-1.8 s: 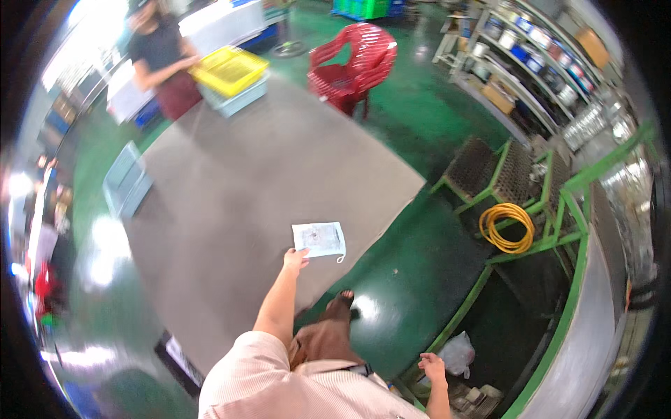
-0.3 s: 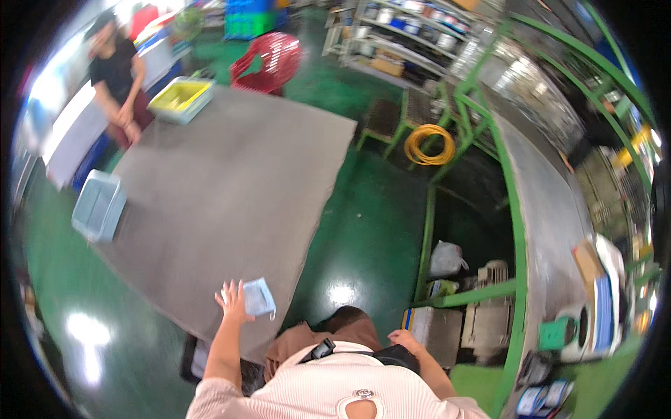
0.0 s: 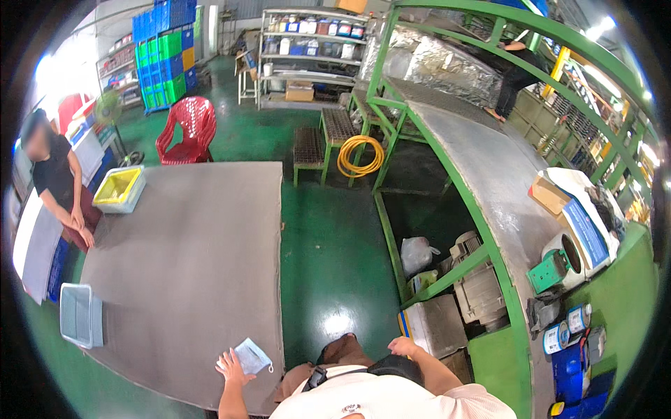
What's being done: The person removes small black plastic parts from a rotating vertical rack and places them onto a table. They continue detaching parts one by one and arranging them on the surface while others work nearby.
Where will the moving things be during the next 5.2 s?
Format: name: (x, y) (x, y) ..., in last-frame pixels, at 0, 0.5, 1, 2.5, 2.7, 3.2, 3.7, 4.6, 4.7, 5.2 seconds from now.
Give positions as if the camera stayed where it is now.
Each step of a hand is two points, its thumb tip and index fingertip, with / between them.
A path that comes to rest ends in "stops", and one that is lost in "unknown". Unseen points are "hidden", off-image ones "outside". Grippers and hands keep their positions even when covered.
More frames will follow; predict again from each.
light blue face mask packet: (252, 356) (273, 361) stops
left hand: (257, 380)/(229, 351) (264, 382)/(235, 361) (271, 384)/(240, 358) (277, 384)/(243, 357) stops
right hand: (391, 349)/(387, 349) (377, 358)/(374, 359) (383, 362)/(381, 364) (387, 360)/(385, 361) stops

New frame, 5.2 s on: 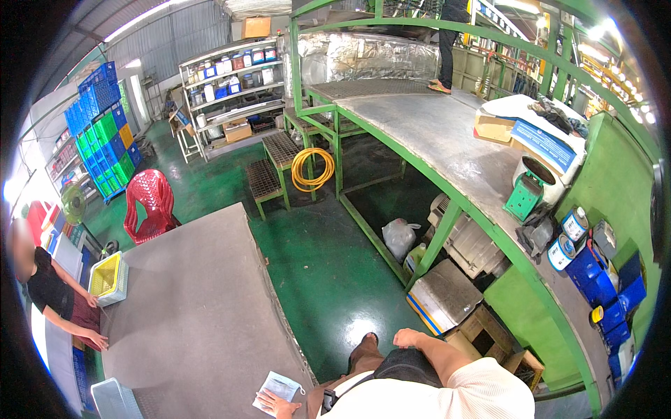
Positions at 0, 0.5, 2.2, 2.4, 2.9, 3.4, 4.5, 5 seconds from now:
right hand: (397, 345)/(396, 346) (397, 345)/(395, 346) (400, 344)/(398, 348) (399, 346)/(397, 347) (399, 345)/(397, 348) (400, 346)/(397, 348) (420, 357)/(418, 358) (488, 281)/(484, 280)

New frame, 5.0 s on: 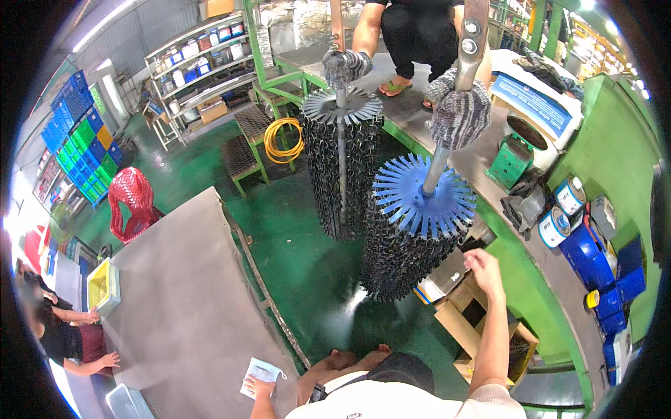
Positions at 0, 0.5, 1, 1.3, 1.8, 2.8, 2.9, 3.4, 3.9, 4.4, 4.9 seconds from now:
light blue face mask packet: (261, 375) (261, 375) (261, 375) (261, 375) (261, 375) (235, 387) (233, 389) (228, 395) (228, 395) hidden hidden
blue spoked rack of black buckles: (414, 230) (414, 230) (414, 230) (403, 236) (401, 268) hidden hidden hidden (120, 391) (137, 392) (133, 397)
left hand: (278, 384)/(246, 375) (306, 393)/(282, 385) (332, 397)/(322, 394) (333, 400)/(330, 397) (322, 399)/(318, 397) (251, 391)/(253, 396) (250, 398)/(252, 405) outside outside unknown
right hand: (468, 259)/(465, 258) (493, 203)/(493, 201) (427, 143)/(404, 123) (413, 125)/(405, 135) (426, 143)/(436, 161) unknown

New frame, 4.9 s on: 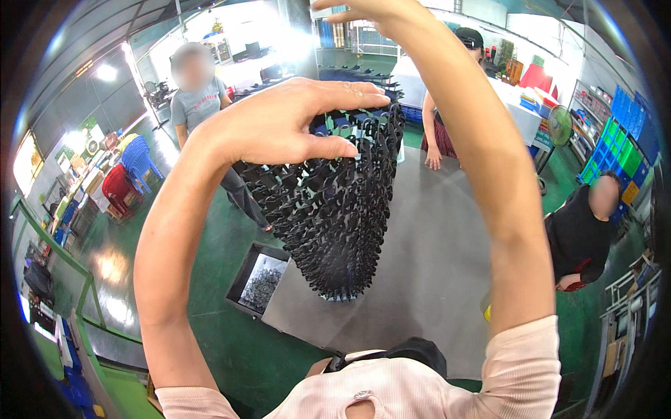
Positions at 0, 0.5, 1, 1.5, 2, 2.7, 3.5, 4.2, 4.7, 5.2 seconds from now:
string of black buckles: hidden hidden (407, 140) (435, 199) (444, 231) (444, 231) hidden hidden hidden hidden
string of black buckles: hidden hidden hidden hidden hidden (405, 138) (431, 217) (424, 245) (424, 245) hidden
string of black buckles: hidden hidden hidden hidden hidden hidden hidden (401, 138) (417, 183) (442, 226)
left hand: (348, 153)/(387, 101) (360, 148)/(394, 108) (365, 136)/(382, 96) (351, 134)/(376, 82) (358, 139)/(378, 82) (375, 123)/(388, 84) (365, 120)/(387, 73) (355, 103)/(380, 82) (370, 101)/(401, 81) (354, 112)/(382, 75)
right hand: outside (387, 132)/(391, 125) (388, 116)/(384, 113) (458, 127)/(454, 129) (419, 133)/(420, 125) (400, 104)/(393, 103) (452, 132)/(457, 126) (386, 97)/(383, 96) (438, 108)/(426, 107) (439, 121)/(442, 116)

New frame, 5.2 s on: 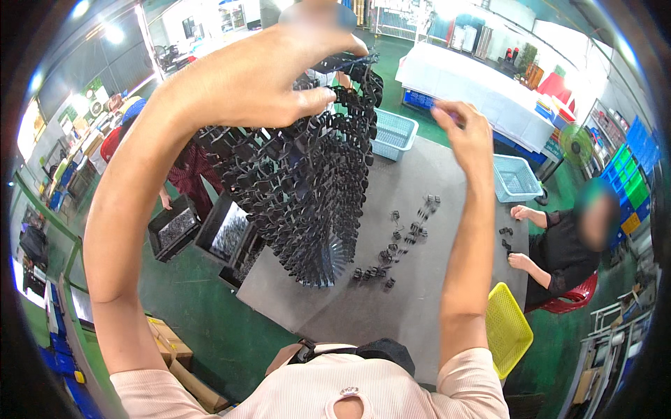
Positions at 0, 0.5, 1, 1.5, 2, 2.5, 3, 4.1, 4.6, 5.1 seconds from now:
blue spoked rack of black buckles: (299, 183) (302, 184) (296, 177) (301, 177) (291, 180) (291, 174) (287, 177) (286, 174) (289, 174) (293, 170)
string of black buckles: hidden (361, 92) (405, 193) hidden hidden hidden hidden hidden hidden hidden
string of black buckles: hidden hidden hidden (362, 104) (395, 198) hidden hidden hidden hidden hidden
string of black buckles: hidden hidden hidden hidden hidden (356, 100) (412, 194) hidden hidden hidden
left hand: (317, 90)/(357, 49) (323, 63)/(358, 51) (321, 59)/(364, 40) (332, 70)/(360, 53) (310, 58)/(341, 40) (335, 69)/(342, 52) (315, 64)/(336, 40) (314, 75)/(343, 43) (320, 63)/(348, 51) (323, 84)/(342, 55)
right hand: (434, 109)/(439, 104) (358, 65)/(356, 71) (453, 115)/(448, 115) (359, 72)/(368, 72) (444, 106)/(442, 113) (346, 67)/(353, 69) (449, 102)/(452, 106) (424, 96)/(428, 94) (409, 87)/(404, 94) (379, 82)/(384, 78)

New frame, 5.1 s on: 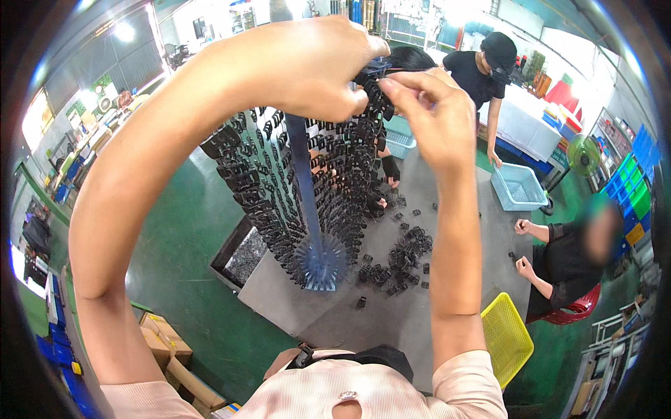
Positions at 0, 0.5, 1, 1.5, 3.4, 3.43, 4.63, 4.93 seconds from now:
string of black buckles: (383, 110) (426, 184) hidden hidden hidden hidden hidden hidden
string of black buckles: hidden hidden (384, 112) (432, 200) hidden hidden hidden hidden
left hand: (337, 93)/(356, 63) (331, 63)/(364, 49) (353, 88)/(355, 76) (331, 85)/(364, 59) (352, 93)/(358, 76) (349, 92)/(357, 76) (335, 84)/(357, 50) (345, 82)/(345, 70)
right hand: (391, 92)/(396, 87) (470, 108)/(468, 117) (379, 87)/(386, 86) (453, 112)/(461, 109) (379, 81)/(382, 80) (383, 82)/(385, 80) (440, 106)/(445, 99) (366, 75)/(373, 74)

